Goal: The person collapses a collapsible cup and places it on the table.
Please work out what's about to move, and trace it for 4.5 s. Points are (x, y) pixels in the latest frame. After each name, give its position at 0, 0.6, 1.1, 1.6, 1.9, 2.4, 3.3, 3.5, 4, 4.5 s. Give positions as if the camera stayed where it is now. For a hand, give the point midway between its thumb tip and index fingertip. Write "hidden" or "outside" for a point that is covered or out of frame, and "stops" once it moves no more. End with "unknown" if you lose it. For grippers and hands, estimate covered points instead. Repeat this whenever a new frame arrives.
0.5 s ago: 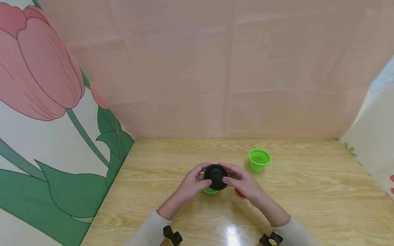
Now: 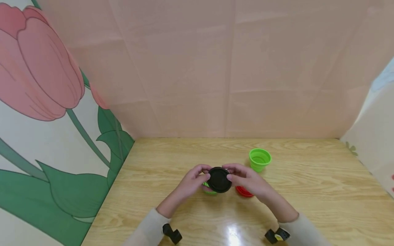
black collapsible cup: (219, 180) (217, 172) (216, 183) (217, 182) (217, 184) (217, 187) (218, 185) (217, 186) (215, 186) (210, 177)
left hand: (219, 172) (217, 169) (220, 173) (220, 173) (222, 177) (222, 180) (220, 177) (219, 179) (216, 180) (211, 178)
right hand: (233, 172) (229, 175) (230, 176) (229, 174) (227, 175) stops

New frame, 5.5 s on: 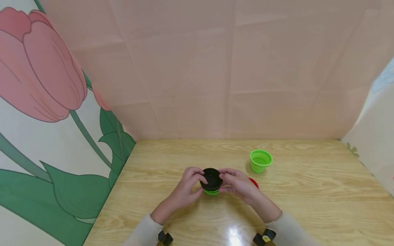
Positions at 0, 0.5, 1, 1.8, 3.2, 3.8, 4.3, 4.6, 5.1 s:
black collapsible cup: (211, 179) (205, 178) (192, 177) (180, 178) stops
left hand: (212, 187) (203, 174) (192, 176) (179, 177) (214, 159) (235, 159) (250, 162) (257, 161) (264, 161)
right hand: (226, 175) (220, 172) (207, 171) (192, 172) (230, 164) (257, 162) (268, 164) stops

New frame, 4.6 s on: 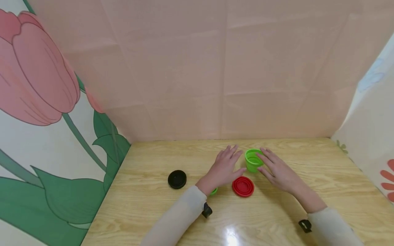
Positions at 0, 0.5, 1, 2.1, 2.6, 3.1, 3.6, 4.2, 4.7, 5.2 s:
green collapsible cup: (254, 160) (254, 160) (255, 159) (247, 170) (243, 175) (238, 175) (232, 171) (231, 168) (228, 165) (226, 165)
left hand: (252, 160) (259, 160) (258, 161) (251, 163) (247, 168) (239, 169) (234, 163) (233, 165) (229, 162) (230, 163)
right hand: (265, 161) (265, 161) (267, 162) (259, 167) (254, 168) (250, 168) (245, 170) (246, 165) (242, 163) (239, 165)

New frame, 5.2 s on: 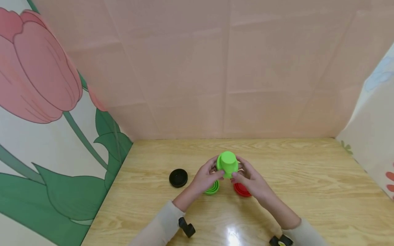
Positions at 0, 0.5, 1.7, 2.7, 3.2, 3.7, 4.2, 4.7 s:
green collapsible cup: (228, 165) (228, 166) (228, 170) (227, 185) (226, 185) (228, 179) (223, 173) (222, 174)
left hand: (232, 163) (232, 165) (230, 169) (231, 179) (231, 180) (230, 175) (226, 169) (226, 171)
right hand: (240, 165) (240, 166) (241, 169) (237, 178) (236, 180) (239, 171) (235, 169) (234, 171)

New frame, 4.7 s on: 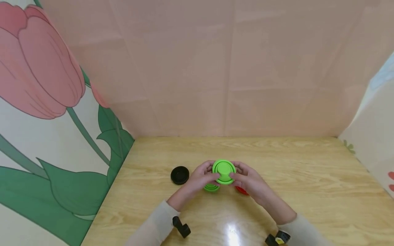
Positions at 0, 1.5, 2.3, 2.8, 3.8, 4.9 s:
green collapsible cup: (224, 172) (225, 174) (222, 163) (223, 170) (225, 182) (225, 174)
left hand: (228, 169) (225, 165) (222, 160) (223, 164) (230, 174) (228, 167)
right hand: (235, 170) (237, 167) (241, 165) (237, 168) (235, 173) (244, 170)

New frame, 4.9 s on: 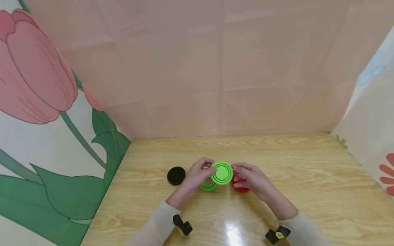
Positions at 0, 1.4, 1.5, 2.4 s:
green collapsible cup: (221, 173) (250, 161) (251, 160) (256, 159)
left hand: (224, 166) (249, 156) (251, 155) (257, 156)
right hand: (239, 168) (264, 156) (266, 156) (269, 155)

